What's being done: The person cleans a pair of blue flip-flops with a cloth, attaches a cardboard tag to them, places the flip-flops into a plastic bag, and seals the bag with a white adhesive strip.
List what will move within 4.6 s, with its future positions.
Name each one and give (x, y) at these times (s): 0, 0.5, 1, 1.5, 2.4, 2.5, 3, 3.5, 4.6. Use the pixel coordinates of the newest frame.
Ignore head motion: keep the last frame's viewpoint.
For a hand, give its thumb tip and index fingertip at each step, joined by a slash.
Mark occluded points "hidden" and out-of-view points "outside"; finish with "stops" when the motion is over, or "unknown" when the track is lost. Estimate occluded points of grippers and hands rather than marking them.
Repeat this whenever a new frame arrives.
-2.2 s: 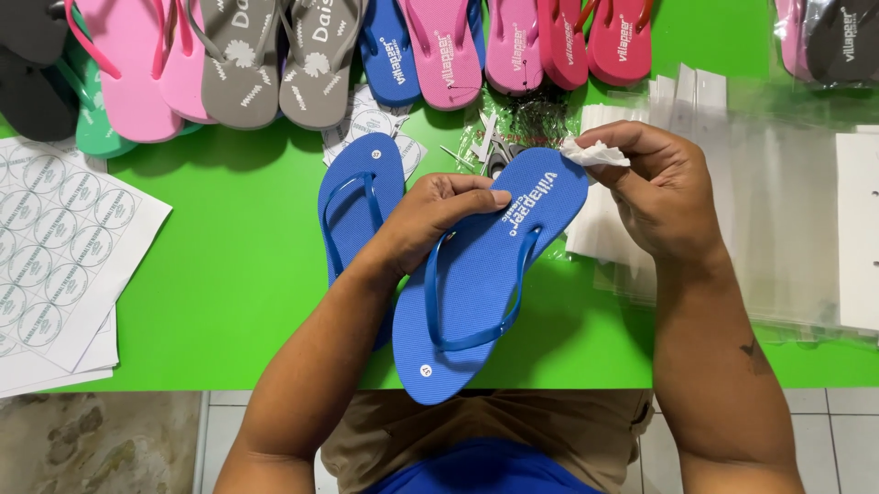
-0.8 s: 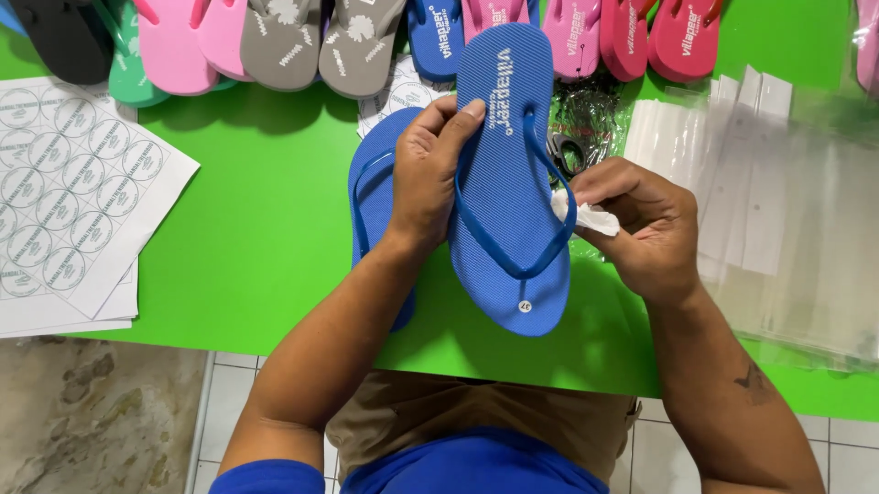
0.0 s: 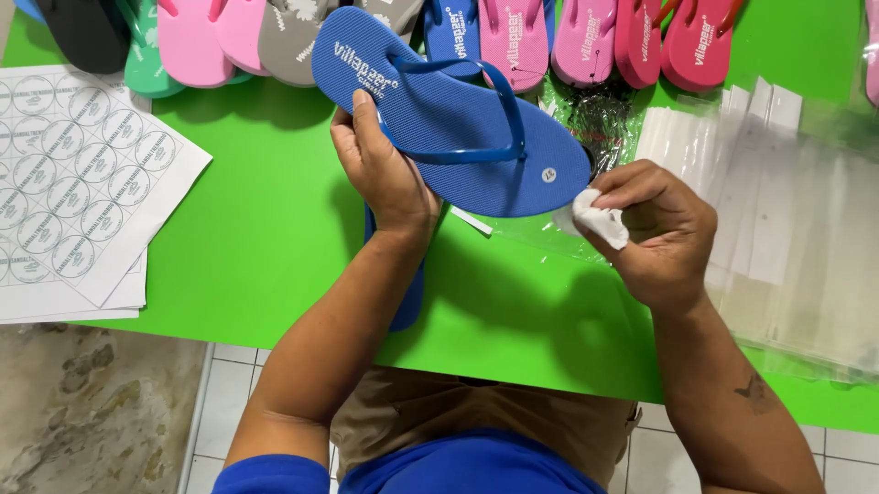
blue flip-flop (right foot): (448, 121) (459, 121) (459, 119) (661, 132) (625, 99) (615, 100) (535, 151) (670, 89) (525, 186)
crumpled white cloth: (600, 220) (522, 248) (627, 143) stops
left hand: (354, 101)/(362, 91) (370, 94)/(372, 93) (374, 105)/(377, 87) (556, 172)/(547, 138) (570, 190)/(555, 168) (522, 119)/(561, 136) (516, 111)/(513, 90) (431, 106)/(420, 44) (379, 185)/(366, 194)
right hand: (578, 219)/(602, 209) (523, 240)/(527, 237) (763, 159)/(770, 104) (818, 121)/(783, 95) (589, 181)/(594, 172) (582, 196)/(592, 185) (557, 226)/(556, 212) (691, 140)/(667, 151) (570, 218)/(572, 178)

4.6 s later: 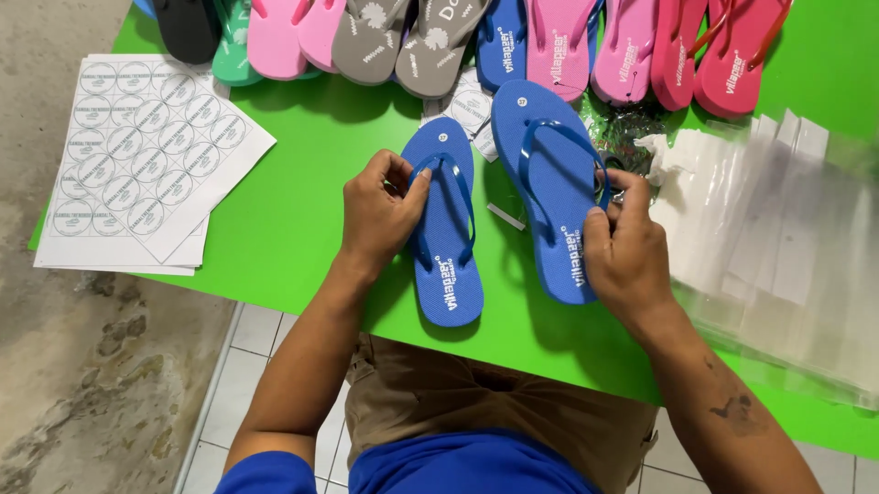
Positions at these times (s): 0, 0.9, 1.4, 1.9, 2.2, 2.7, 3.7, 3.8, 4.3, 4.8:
blue flip-flop (right foot): (556, 189) (519, 215) (518, 217) (511, 219) stops
left hand: (425, 173)/(412, 180) (432, 175)/(417, 179) (451, 185)/(426, 152) (448, 191)/(430, 156) (448, 187)/(434, 160) (565, 165)/(548, 126) (628, 235)/(623, 174) (630, 234)/(627, 173) (623, 229)/(631, 185) (625, 234)/(633, 187)
right hand: (599, 215)/(604, 179) (549, 229)/(552, 197) (532, 225)/(555, 188) (528, 236)/(552, 191) (527, 241)/(547, 194) (574, 212)/(556, 197) (675, 89)/(670, 99) (661, 74)/(656, 76) (608, 117)/(629, 113) (624, 101)/(626, 109)

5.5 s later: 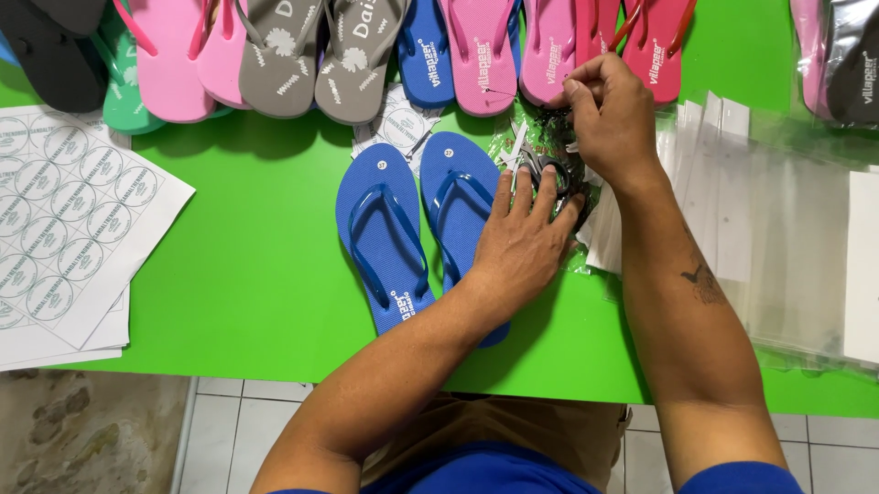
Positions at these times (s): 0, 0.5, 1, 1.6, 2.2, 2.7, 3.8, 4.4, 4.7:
thin black tag fastener: hidden hidden hidden hidden hidden hidden (611, 206) (584, 192) (581, 191)
left hand: (576, 238)/(579, 194) (576, 238)/(580, 194) (578, 238)/(579, 197) (577, 238)/(580, 194) (576, 239)/(581, 194) (564, 223)/(584, 182) (603, 202)/(585, 200) (576, 182)/(556, 192) (566, 181)/(542, 150)
right hand: (567, 81)/(569, 85) (600, 41)/(598, 47) (558, 77)/(561, 76) (592, 80)/(596, 77) (615, 127)/(625, 130) (649, 101)/(640, 31) (610, 212)/(634, 133) (588, 192)/(600, 186) (583, 189)/(593, 188)

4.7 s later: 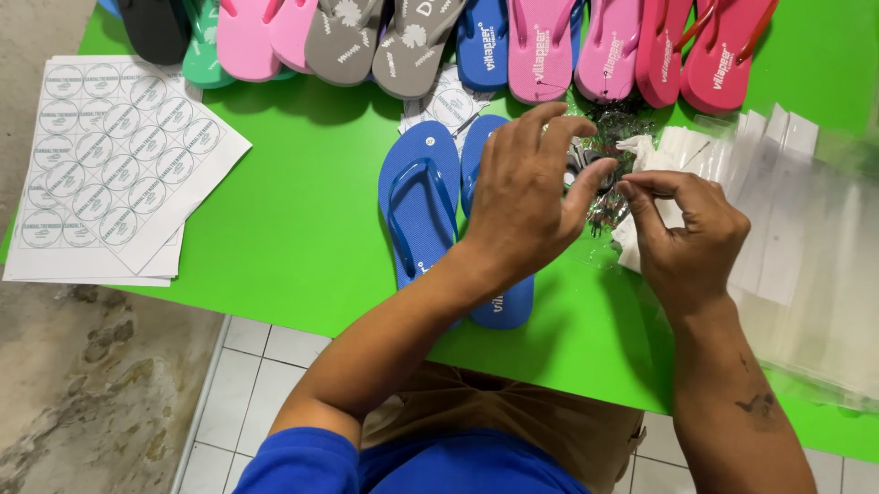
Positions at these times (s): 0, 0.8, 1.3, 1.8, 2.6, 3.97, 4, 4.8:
thin black tag fastener: (619, 182) (497, 203) (478, 203) (474, 191) (471, 187) (474, 196) stops
left hand: (605, 167)/(585, 134) (446, 208)/(449, 184) (444, 203)/(438, 199) (443, 177)/(434, 181) (457, 187)/(461, 172) (463, 199)/(472, 194) stops
right hand: (623, 181)/(633, 181) (507, 193)/(517, 202) (487, 196)/(502, 199) (508, 202)/(517, 202) (485, 196)/(486, 186) (483, 197)/(487, 191) (483, 197)/(487, 192) (487, 199)/(493, 180)

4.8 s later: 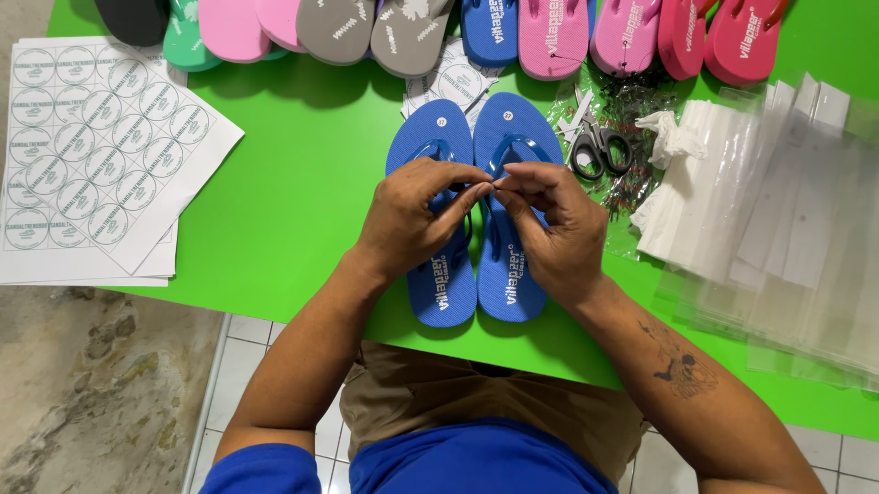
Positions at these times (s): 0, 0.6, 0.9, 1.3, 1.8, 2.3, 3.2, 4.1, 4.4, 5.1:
left hand: (483, 185)/(490, 178) (483, 181)/(484, 178) (486, 182)/(490, 178) (488, 182)/(491, 180) (475, 174)/(486, 171) (480, 173)/(481, 168) (453, 261)/(446, 246) (475, 190)/(484, 175) (476, 189)/(478, 168) (481, 186)/(480, 147)
right hand: (502, 188)/(510, 167) (498, 185)/(500, 185) (499, 184)/(501, 189) (501, 184)/(501, 191) (505, 182)/(507, 188) (509, 182)/(511, 187) (510, 180)/(512, 187) (508, 182)/(510, 186) (508, 182)/(510, 188) (503, 185)/(504, 189)

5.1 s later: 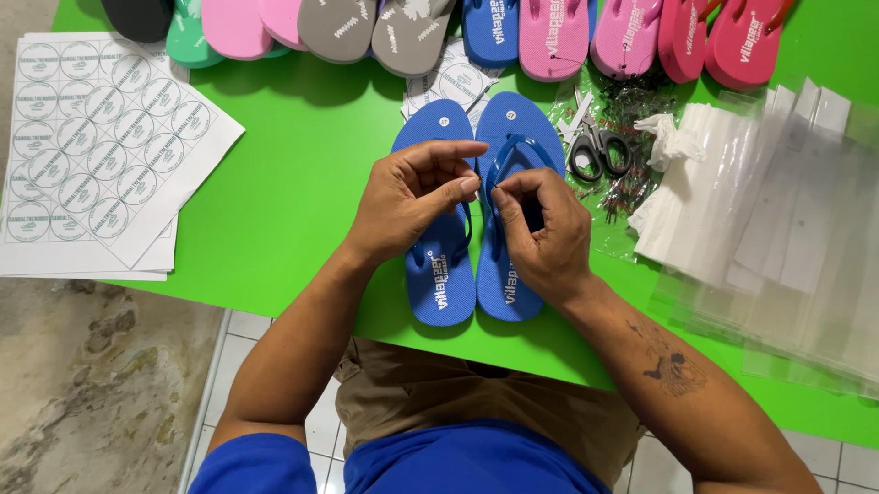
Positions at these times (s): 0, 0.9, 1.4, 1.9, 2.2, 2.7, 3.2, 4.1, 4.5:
left hand: (479, 185)/(478, 146) (478, 188)/(484, 157) (483, 185)/(489, 167) (488, 181)/(487, 170) (486, 181)/(484, 173) (485, 181)/(485, 182) stops

